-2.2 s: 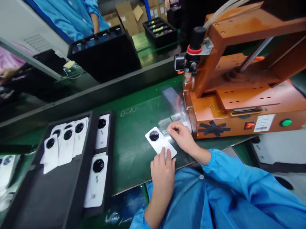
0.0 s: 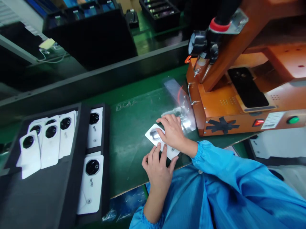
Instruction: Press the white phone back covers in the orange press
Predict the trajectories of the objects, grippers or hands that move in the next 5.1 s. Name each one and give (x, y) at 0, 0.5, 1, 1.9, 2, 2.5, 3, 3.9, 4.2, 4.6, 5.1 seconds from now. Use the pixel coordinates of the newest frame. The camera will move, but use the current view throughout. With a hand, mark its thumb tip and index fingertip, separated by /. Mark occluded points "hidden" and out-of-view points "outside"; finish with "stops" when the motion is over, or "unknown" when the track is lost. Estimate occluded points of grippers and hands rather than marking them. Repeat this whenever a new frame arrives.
white phone back cover: (162, 141) (160, 152) (230, 133) (245, 101) (244, 99) (241, 99) (241, 99) hidden hidden hidden hidden
white phone back cover: hidden hidden (304, 88) (259, 154) (251, 164) (244, 157) (260, 165) (292, 193) (290, 193) (305, 187) (305, 187)
clear plastic film: (155, 134) (159, 141) hidden hidden hidden hidden hidden hidden hidden hidden hidden
left hand: (173, 156)/(166, 146) (169, 166)/(166, 155) (204, 144)/(201, 122) (242, 162)/(240, 168) (234, 175)/(229, 182) (222, 156)/(217, 160) (227, 164)/(224, 167) (217, 184)/(222, 183) (220, 186)/(223, 186) (216, 177)/(222, 176) (171, 161)/(173, 152)

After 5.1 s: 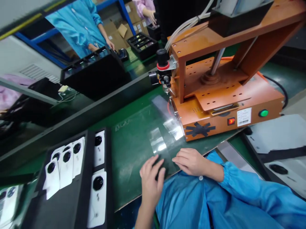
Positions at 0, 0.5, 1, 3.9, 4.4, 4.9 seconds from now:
white phone back cover: (53, 177) (53, 177) (53, 177) (53, 177) (51, 171) (48, 163)
clear plastic film: (157, 141) (157, 139) (161, 146) (165, 153) (166, 155) (163, 140)
left hand: (161, 169)/(163, 160) (148, 130)/(148, 129) (160, 149)/(162, 147) (36, 174)/(27, 176) unknown
right hand: (179, 163)/(173, 161) (175, 158)/(170, 158) (164, 145)/(160, 142) (172, 154)/(170, 154) (171, 154)/(170, 155) (166, 141)/(169, 144)

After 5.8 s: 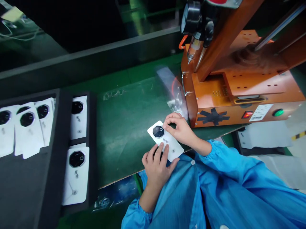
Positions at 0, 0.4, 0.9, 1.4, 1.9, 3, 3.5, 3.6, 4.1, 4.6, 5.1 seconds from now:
white phone back cover: hidden hidden hidden hidden hidden (300, 90) (221, 155) (224, 155) (228, 145) (225, 139) (250, 157)
white phone back cover: (165, 141) (165, 141) (165, 141) (165, 142) (164, 143) (269, 100) (238, 88) (234, 89) (228, 94) stops
left hand: (177, 157)/(169, 147) (176, 158)/(168, 146) (176, 158)/(169, 146) (175, 158)/(168, 146) (170, 162)/(170, 152) (279, 85)/(258, 86) (208, 153)/(205, 160) (209, 153)/(207, 160) (212, 146)/(210, 150) (209, 145)/(207, 147) (216, 163)/(224, 153)
right hand: (163, 126)/(164, 128) (160, 130)/(160, 132) (161, 127)/(160, 129) (160, 127)/(160, 128) (181, 165)/(167, 153) (287, 113)/(288, 103) (258, 94)/(245, 89) (253, 95)/(241, 91) (280, 115)/(284, 103) (277, 132)/(283, 119) (254, 163)/(246, 160)

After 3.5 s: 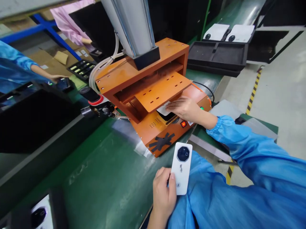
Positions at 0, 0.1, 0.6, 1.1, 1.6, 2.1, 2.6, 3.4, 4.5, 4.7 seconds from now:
white phone back cover: (181, 169) (180, 168) (180, 156) (175, 153) (214, 146) (241, 148) (234, 143) stops
clear plastic film: hidden hidden hidden hidden hidden hidden hidden (132, 168) (133, 170) (142, 186)
left hand: (172, 174)/(175, 181) (171, 174)/(174, 181) (172, 165)/(173, 168) (170, 165)/(170, 167) (191, 173)/(191, 160) (193, 179)/(197, 175) (139, 150)/(134, 144) (124, 189)/(126, 182) (145, 183)/(134, 170) (152, 190)/(133, 170)
right hand: (171, 111)/(164, 111) (170, 113)/(165, 113) (194, 115)/(189, 107) (209, 119)/(204, 110) (219, 149)/(216, 149) (242, 147)/(241, 148) (186, 167)/(180, 169) (162, 176)/(157, 177) (141, 179)/(141, 176) (154, 185)/(150, 188)

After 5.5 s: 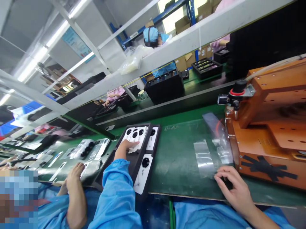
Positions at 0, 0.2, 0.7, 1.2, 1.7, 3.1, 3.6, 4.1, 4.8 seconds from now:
white phone back cover: (133, 141) (130, 138) (192, 168) (199, 173) (201, 172) (201, 172) (200, 169) (270, 189) outside
clear plastic film: (212, 176) (209, 176) (212, 171) (196, 158) (194, 159) (195, 159) hidden hidden hidden
left hand: (135, 136)/(132, 136) (130, 134)/(127, 135) (188, 168)/(190, 167) (205, 197)/(200, 178) (208, 197)/(202, 178) (207, 195)/(202, 178) (203, 187)/(204, 180) (221, 154)/(219, 154) (294, 156)/(272, 150)
right hand: (217, 178)/(216, 177) (217, 178)/(216, 178) (219, 176)/(217, 178) (205, 156)/(205, 158) (197, 160)/(197, 162) (202, 161)/(201, 152) (213, 189)/(207, 181) outside unknown

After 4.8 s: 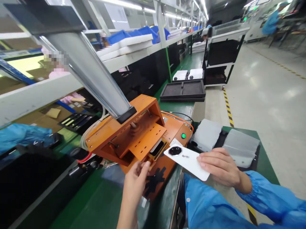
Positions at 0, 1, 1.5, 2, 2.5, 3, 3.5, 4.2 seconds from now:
white phone back cover: hidden (169, 206) (170, 195) (173, 189) (205, 171) (229, 161) (220, 163) (220, 163)
white phone back cover: (187, 160) (152, 142) (153, 146) (153, 146) (153, 146) hidden hidden hidden
clear plastic film: hidden hidden hidden hidden hidden hidden (123, 222) (115, 228)
left hand: (149, 161)/(147, 161) (163, 226)/outside (162, 208)/(167, 211) (165, 205)/(167, 209) (196, 207)/(190, 190) (200, 224)/(201, 212) outside outside/(118, 226)
right hand: (208, 169)/(199, 169) (157, 144)/(151, 145) (169, 140)/(159, 139) (191, 141)/(183, 137) (206, 174)/(202, 171) (236, 162)/(235, 160) (199, 185)/(197, 184) outside/(119, 228)

